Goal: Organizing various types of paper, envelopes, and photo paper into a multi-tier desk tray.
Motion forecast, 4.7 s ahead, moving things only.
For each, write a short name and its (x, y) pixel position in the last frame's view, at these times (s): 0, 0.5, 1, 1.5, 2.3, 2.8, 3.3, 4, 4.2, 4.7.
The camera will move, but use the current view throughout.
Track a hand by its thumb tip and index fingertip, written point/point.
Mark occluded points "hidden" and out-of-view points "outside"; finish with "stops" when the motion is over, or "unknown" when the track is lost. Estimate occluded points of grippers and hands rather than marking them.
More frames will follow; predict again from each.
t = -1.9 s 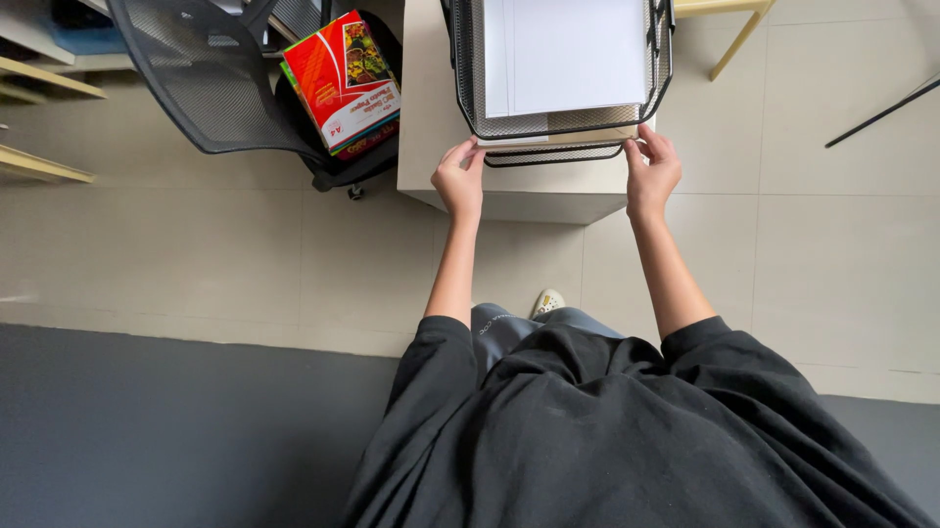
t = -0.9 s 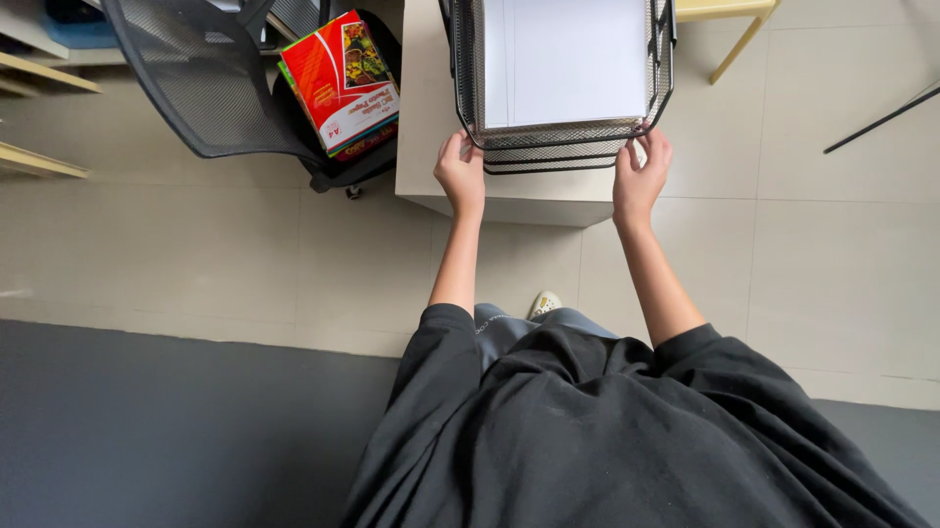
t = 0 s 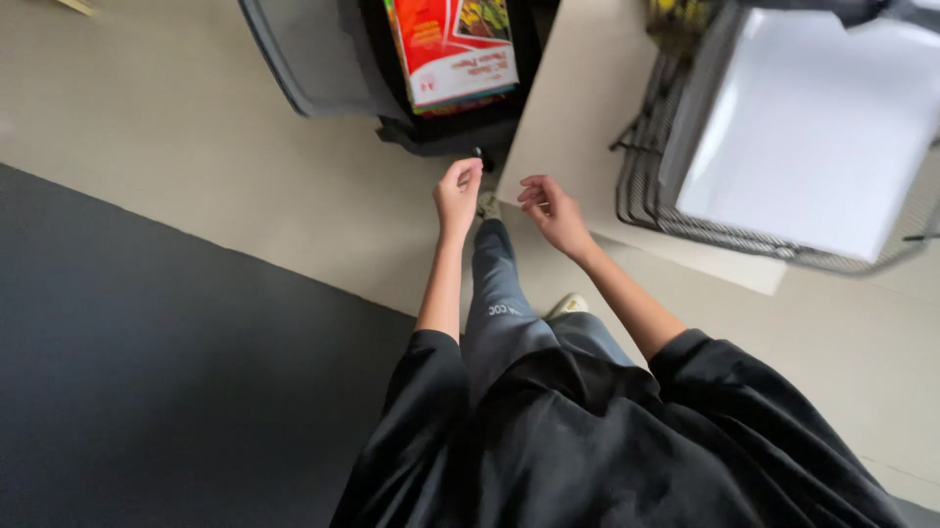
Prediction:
red satin photo paper pack: (452, 37) (489, 63) (492, 78) (497, 91) (497, 97) (541, 104) (611, 267) (576, 312) (570, 307) (545, 387)
white and teal photo paper pack: hidden hidden hidden hidden (518, 161) (433, 67) (598, 250) (525, 279) (533, 245) hidden
left hand: (478, 166)/(477, 160) (484, 135)/(457, 121) (481, 128)/(446, 124) (473, 129)/(453, 126) (469, 127)/(449, 133) (482, 159)/(459, 129) (529, 236)/(527, 223) (516, 308)/(515, 303) (513, 345)/(513, 334) (511, 439)/(508, 421)
right hand: (530, 205)/(525, 185) (540, 119)/(547, 98) (548, 111)/(557, 96) (552, 107)/(560, 113) (551, 95)/(551, 96) (583, 152)/(599, 125) (627, 285)/(650, 272) (599, 343)/(612, 335) (598, 371)/(617, 356) (592, 444)/(601, 432)

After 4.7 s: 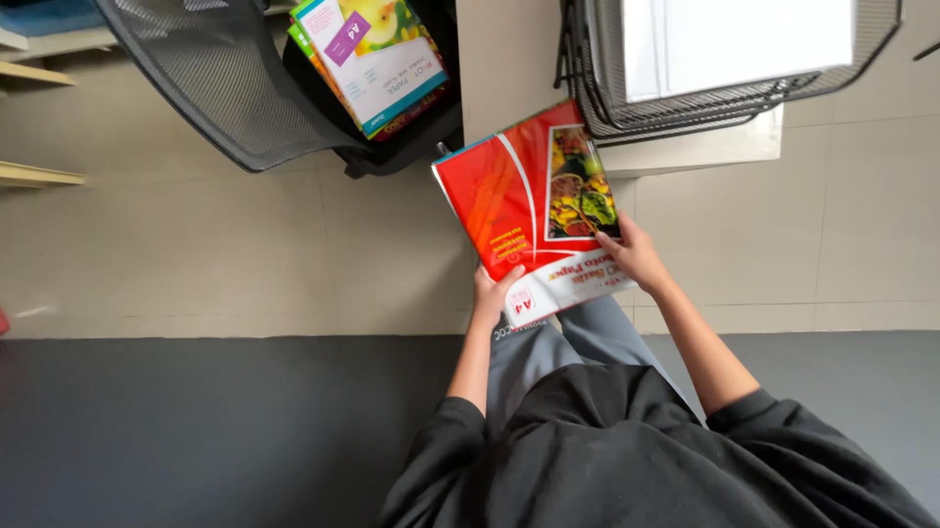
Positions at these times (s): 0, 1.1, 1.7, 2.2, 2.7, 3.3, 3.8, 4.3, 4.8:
red satin photo paper pack: (535, 213) (730, 315) (713, 277) (716, 228) (758, 196) (612, 164) (605, 188) hidden hidden
white and teal photo paper pack: hidden hidden (595, 312) (550, 322) (651, 267) (700, 201) (698, 198) (699, 200) (705, 198)
left hand: (522, 268)/(514, 257) (688, 370)/(677, 347) (592, 329)/(588, 312) (500, 339)/(496, 310) (584, 275)/(585, 252) (638, 208)/(620, 188) (623, 237)/(609, 231) (624, 212)/(613, 207) (630, 224)/(619, 197)
right hand: (600, 234)/(605, 222) (800, 364)/(803, 348) (784, 310)/(785, 289) (788, 241)/(788, 220) (773, 194)/(771, 177) (766, 206)/(773, 166) (774, 193)/(768, 182) (777, 245)/(789, 201) (792, 193)/(803, 184)

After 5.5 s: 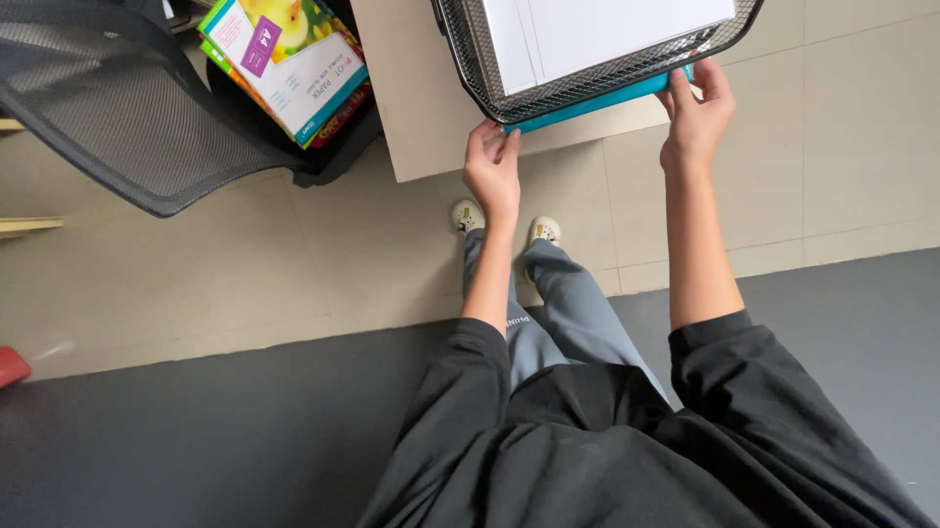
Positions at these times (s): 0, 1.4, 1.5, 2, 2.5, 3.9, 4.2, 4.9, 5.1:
white and teal photo paper pack: (595, 103) (650, 62) stops
white and teal photo paper pack: (285, 62) (285, 62) (285, 62) (285, 62) (198, 5) (229, 11) (230, 12) outside outside
green and orange photo paper packs: (225, 67) (225, 67) (225, 67) (225, 67) (225, 67) (132, 9) (137, 10) outside outside
left hand: (514, 133)/(495, 119) (500, 151)/(494, 146) (481, 155)/(475, 149) (320, 143)/(313, 138) (304, 80)/(277, 94) (308, 90)/(295, 108) (300, 91)/(296, 101) (242, 51)/(238, 64) (245, 41)/(207, 36)
right hand: (676, 67)/(683, 56) (651, 111)/(668, 94) (604, 137)/(607, 122) (363, 146)/(347, 130) (345, 23)/(338, 1) (351, 31)/(358, 18) (353, 43)/(358, 22) outside outside

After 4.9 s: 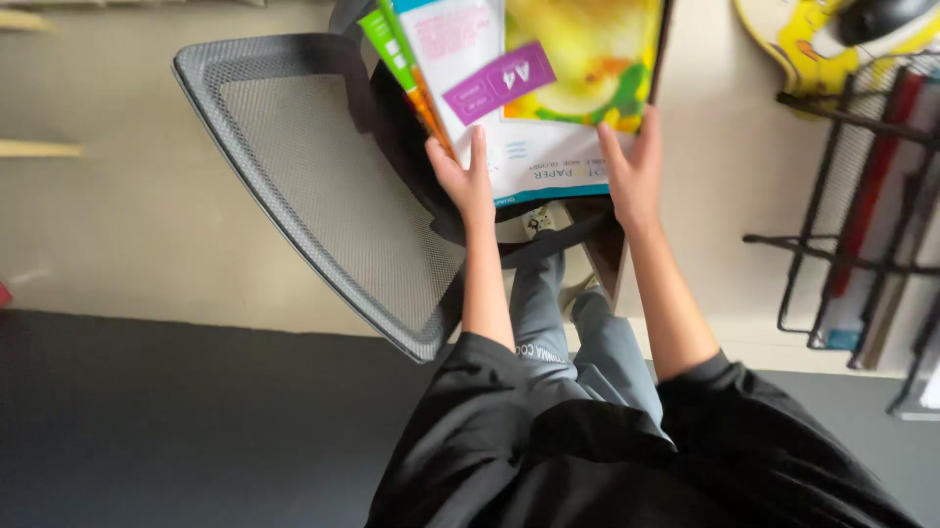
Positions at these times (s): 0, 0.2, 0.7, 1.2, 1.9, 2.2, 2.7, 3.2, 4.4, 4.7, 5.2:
white and teal photo paper pack: (536, 88) (625, 160) (723, 364) (713, 412) (637, 329) (641, 297) (646, 369) outside outside (933, 447) (925, 431)
green and orange photo paper packs: (402, 70) (629, 62) (703, 314) (713, 279) (630, 195) (643, 165) (580, 227) stops
left hand: (478, 132)/(456, 131) (535, 176)/(485, 140) (630, 323)/(626, 309) (612, 374)/(592, 349) (578, 308)/(558, 301) (589, 293)/(548, 267) (543, 306)/(538, 297) (608, 460)/(606, 426) (718, 362)/(727, 352) (736, 325)/(732, 305) (733, 302)/(717, 274)
right hand: (600, 129)/(616, 112) (679, 202)/(718, 175) (731, 332)/(767, 314) (735, 401)/(748, 384) (678, 362)/(699, 349) (682, 331)/(706, 328) (700, 370)/(707, 331) (760, 509)/(754, 461) (919, 388)/(928, 351) (894, 359)/(910, 334) (893, 314)/(912, 312)

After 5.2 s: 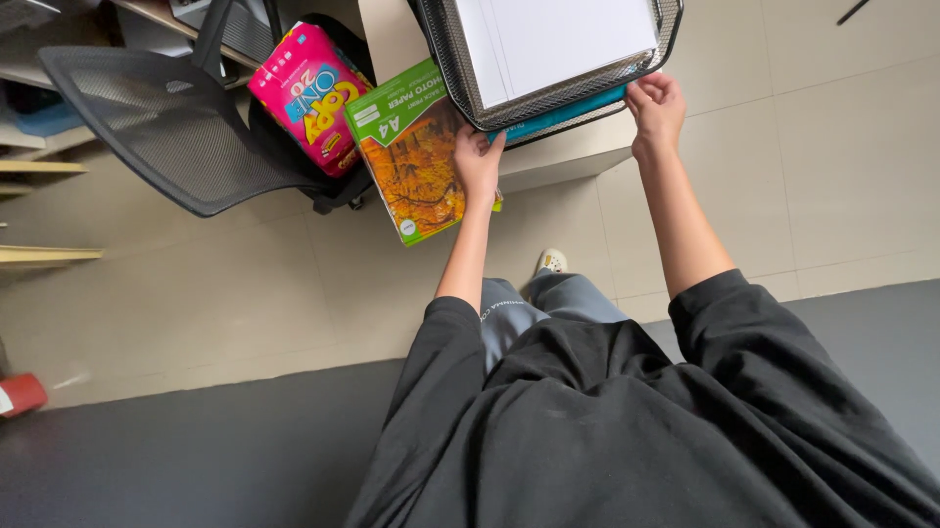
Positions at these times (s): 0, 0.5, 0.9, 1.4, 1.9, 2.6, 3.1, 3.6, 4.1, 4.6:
white and teal photo paper pack: (566, 111) (564, 103) (559, 101) (556, 95) (528, 91) stops
green and orange photo paper packs: (419, 153) (419, 153) (419, 153) (419, 153) (419, 153) (457, 150) stops
left hand: (502, 134)/(480, 121) (501, 130)/(488, 113) (489, 134)/(479, 120) (489, 135)/(479, 125) (445, 165)/(440, 161) (441, 214)/(426, 209) (451, 217)/(447, 221) (445, 214)/(441, 211) (446, 220)/(456, 217) (463, 236)/(462, 228)
right hand: (631, 84)/(645, 75) (633, 76)/(653, 68) (628, 74)/(636, 68) (624, 68)/(634, 62) (598, 134)/(600, 136) (536, 180)/(540, 170) (535, 181)/(546, 175) (530, 182)/(550, 176) (528, 174)/(531, 171) (531, 173)/(536, 166)

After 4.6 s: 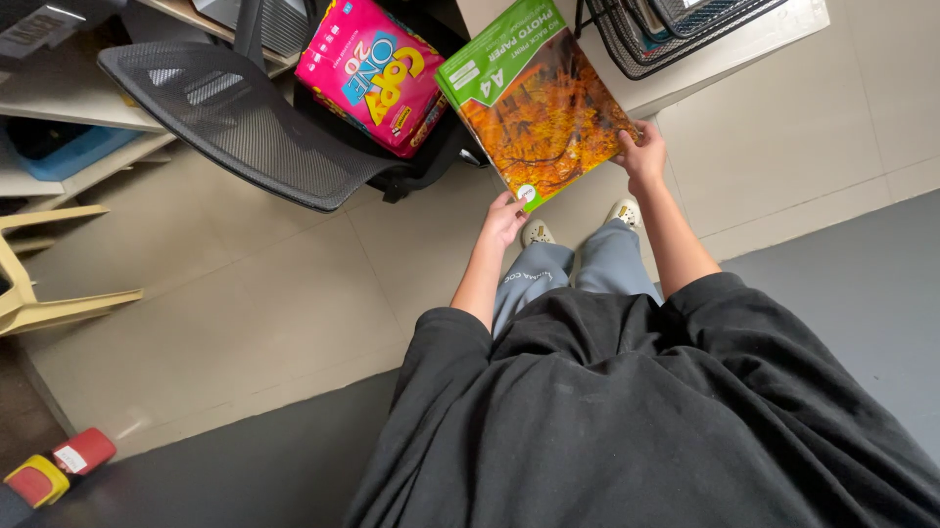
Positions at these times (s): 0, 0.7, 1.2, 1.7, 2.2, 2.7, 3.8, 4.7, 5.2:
green and orange photo paper packs: (535, 103) (531, 99) (521, 99) (502, 164) (561, 278) (603, 248) (660, 194) (652, 113) (650, 107)
left hand: (525, 197)/(521, 186) (532, 197)/(520, 179) (519, 197)/(508, 183) (511, 268)/(499, 244) (556, 368)/(540, 333) (577, 346)/(564, 308) (601, 285)/(596, 254) (573, 156)/(555, 132) (561, 136)/(544, 126)
right hand: (622, 129)/(627, 121) (617, 130)/(617, 107) (608, 130)/(607, 117) (611, 190)/(602, 178) (675, 302)/(659, 283) (719, 294)/(702, 271) (759, 253)/(743, 229) (734, 109)/(726, 93) (721, 65)/(723, 50)

